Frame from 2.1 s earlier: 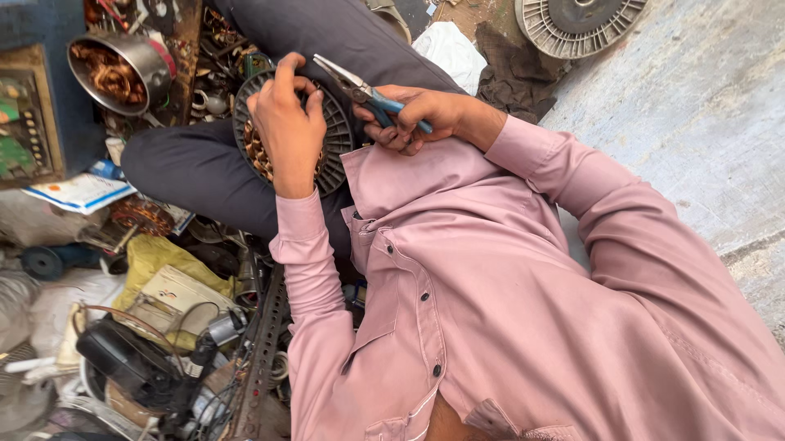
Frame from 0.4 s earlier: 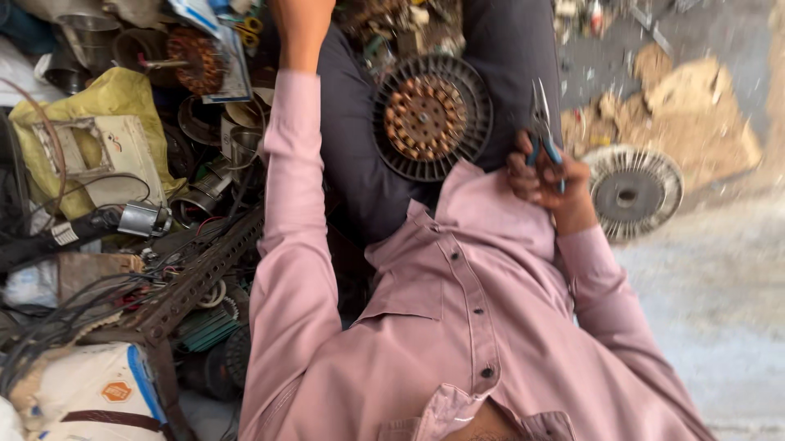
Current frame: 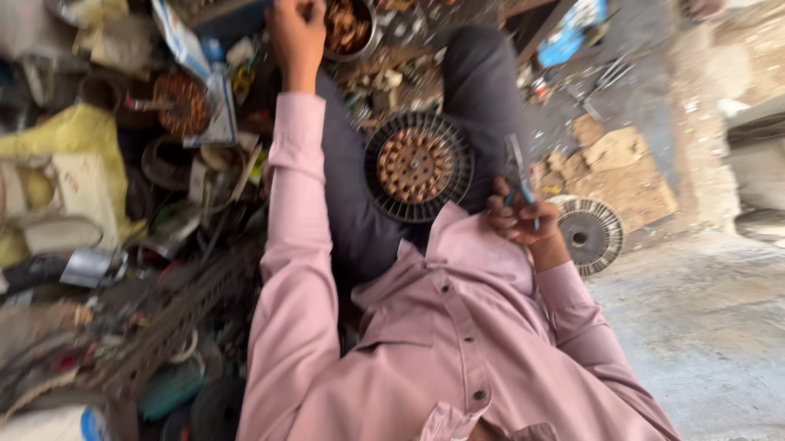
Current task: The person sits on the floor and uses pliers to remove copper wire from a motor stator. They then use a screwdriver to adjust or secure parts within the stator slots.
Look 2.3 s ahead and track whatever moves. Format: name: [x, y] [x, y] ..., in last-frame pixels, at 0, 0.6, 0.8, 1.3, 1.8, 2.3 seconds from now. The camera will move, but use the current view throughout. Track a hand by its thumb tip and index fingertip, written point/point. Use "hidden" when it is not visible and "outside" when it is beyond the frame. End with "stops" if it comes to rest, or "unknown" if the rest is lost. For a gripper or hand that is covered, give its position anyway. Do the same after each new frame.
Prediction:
blue-handled needle-nose pliers: [519, 184] [533, 170] [537, 154] [476, 38] [495, 136] [506, 136]
copper-wound motor stator on a round ribbed spool: [416, 167] [416, 167] [417, 162] [416, 186] [409, 180] [416, 177]
left hand: outside [398, 52]/[393, 36] [435, 108]/[425, 97] [422, 133]/[409, 119] [408, 122]/[398, 120] [436, 125]/[407, 98]
right hand: [530, 213]/[509, 190] [545, 201]/[523, 179] [552, 182]/[527, 162] [496, 36]/[480, 50] [517, 169]/[491, 154] [526, 169]/[498, 153]

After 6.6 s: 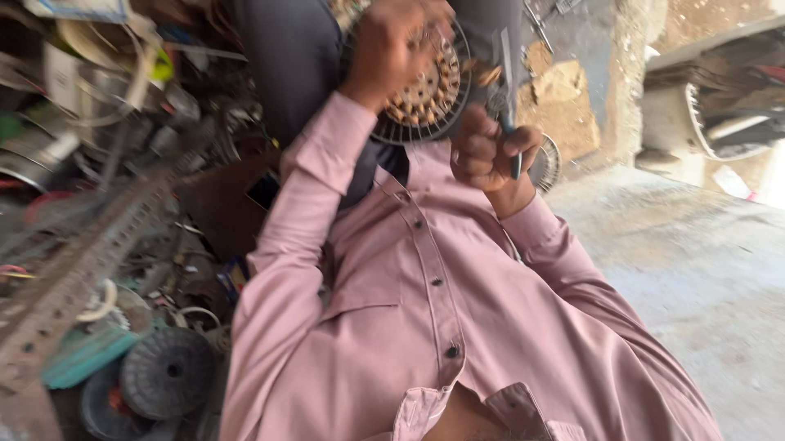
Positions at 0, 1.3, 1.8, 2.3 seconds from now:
blue-handled needle-nose pliers: [507, 104] [476, 111] [522, 112] [523, 104]
small copper wire coil: [486, 75] [455, 64] hidden hidden
right hand: [516, 145]/[500, 128] [482, 161]/[474, 142] [524, 155]/[512, 134] [527, 152]/[514, 135]

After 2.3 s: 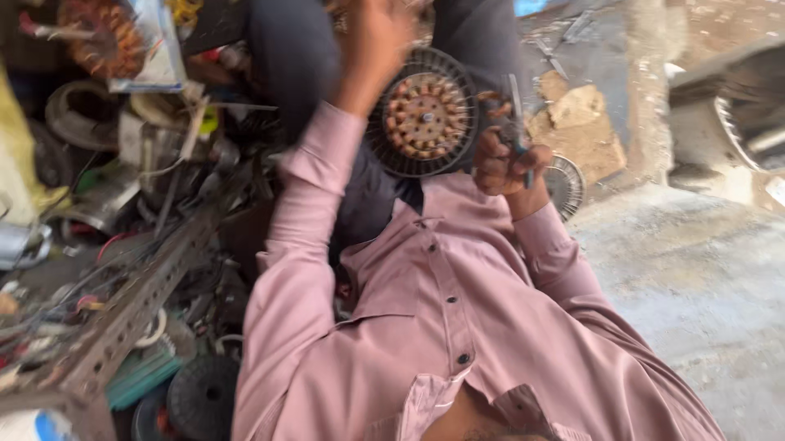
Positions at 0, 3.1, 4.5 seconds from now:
blue-handled needle-nose pliers: [516, 129] [464, 143] [459, 132]
copper-wound motor stator on a round ribbed spool: [426, 116] [411, 109] [415, 109]
left hand: [431, 16]/[433, 4] [414, 70]/[410, 65] [418, 72]/[414, 73]
right hand: [525, 172]/[512, 157] [453, 157]/[467, 129] [484, 177]/[465, 160]

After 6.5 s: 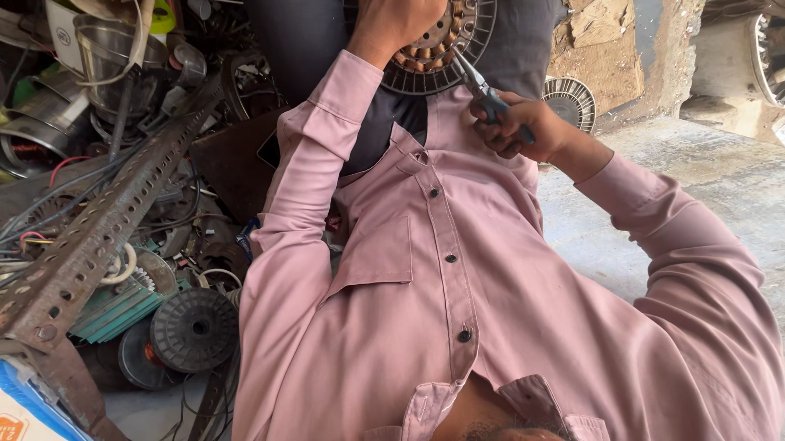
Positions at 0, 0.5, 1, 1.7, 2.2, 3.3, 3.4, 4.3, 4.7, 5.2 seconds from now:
blue-handled needle-nose pliers: [486, 97] [477, 78] [478, 76] [505, 81] [501, 74] [477, 91] [500, 90] [496, 95] [476, 127] [474, 117]
small copper wire coil: hidden hidden hidden [488, 32] [479, 30] [458, 50] [479, 39] [477, 43] [456, 97] [448, 77]
right hand: [509, 131]/[484, 116] [481, 106]/[499, 79] [489, 126]/[487, 111] [519, 145]/[496, 117] [510, 143]/[492, 113] [486, 154]/[476, 127] [487, 151]/[488, 118] [486, 149]/[487, 122] [491, 161]/[488, 131] [498, 131]/[504, 111]

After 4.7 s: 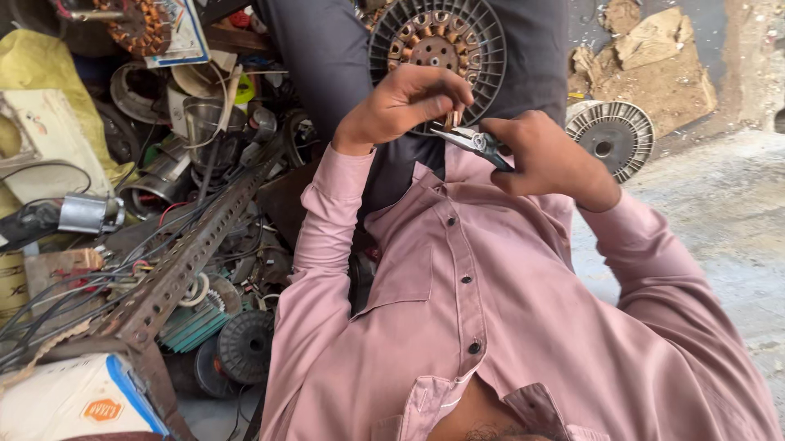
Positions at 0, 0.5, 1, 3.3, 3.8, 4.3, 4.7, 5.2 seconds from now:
blue-handled needle-nose pliers: [478, 143] [479, 134] [469, 145] [461, 103] [467, 91] [496, 84] [462, 105] [459, 102]
copper-wound motor stator on a round ribbed spool: [435, 59] [435, 59] [435, 59] hidden hidden [404, 55] [414, 57] [414, 57]
small copper wire coil: [451, 119] [448, 102] [446, 117] hidden hidden hidden hidden hidden
small copper wire coil: hidden hidden hidden hidden hidden [473, 64] [452, 64] [424, 63]
left hand: [452, 103]/[471, 97] [457, 104]/[464, 101] outside unknown
right hand: [496, 174]/[490, 146] [505, 145]/[506, 126] [482, 174]/[482, 149] [468, 129]/[477, 110] [508, 113]/[498, 89] [505, 138]/[491, 109] [494, 160]/[459, 130] [467, 144]/[476, 99]

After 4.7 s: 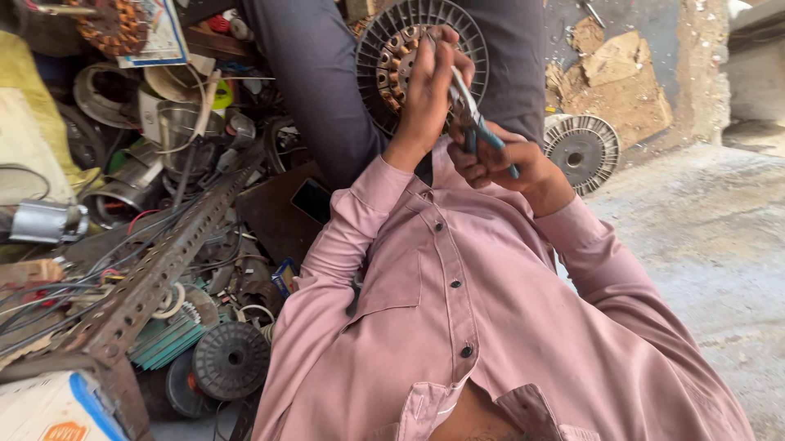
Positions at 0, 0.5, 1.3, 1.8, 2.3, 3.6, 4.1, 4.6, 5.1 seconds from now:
blue-handled needle-nose pliers: [470, 116] [467, 113] [466, 109] [488, 116] [467, 116] [545, 93] [485, 88] [498, 73] [498, 73]
small copper wire coil: [460, 76] [433, 75] [437, 73] [439, 77] [441, 81] hidden hidden [451, 114] [462, 123]
left hand: [443, 43]/[460, 36] [399, 52]/[434, 54] [412, 74]/[435, 61] [409, 49]/[410, 47] [422, 63]/[429, 56] [365, 35]/[352, 35] [388, 48]/[382, 47] [441, 92]/[431, 91] [449, 103]/[439, 109]
right hand: [503, 171]/[465, 142] [474, 155]/[484, 111] [475, 151]/[471, 124] [492, 164]/[482, 142] [478, 159]/[481, 120] [535, 161]/[537, 141] [478, 113]/[498, 81] [460, 107]/[459, 115] [475, 120]/[478, 126]

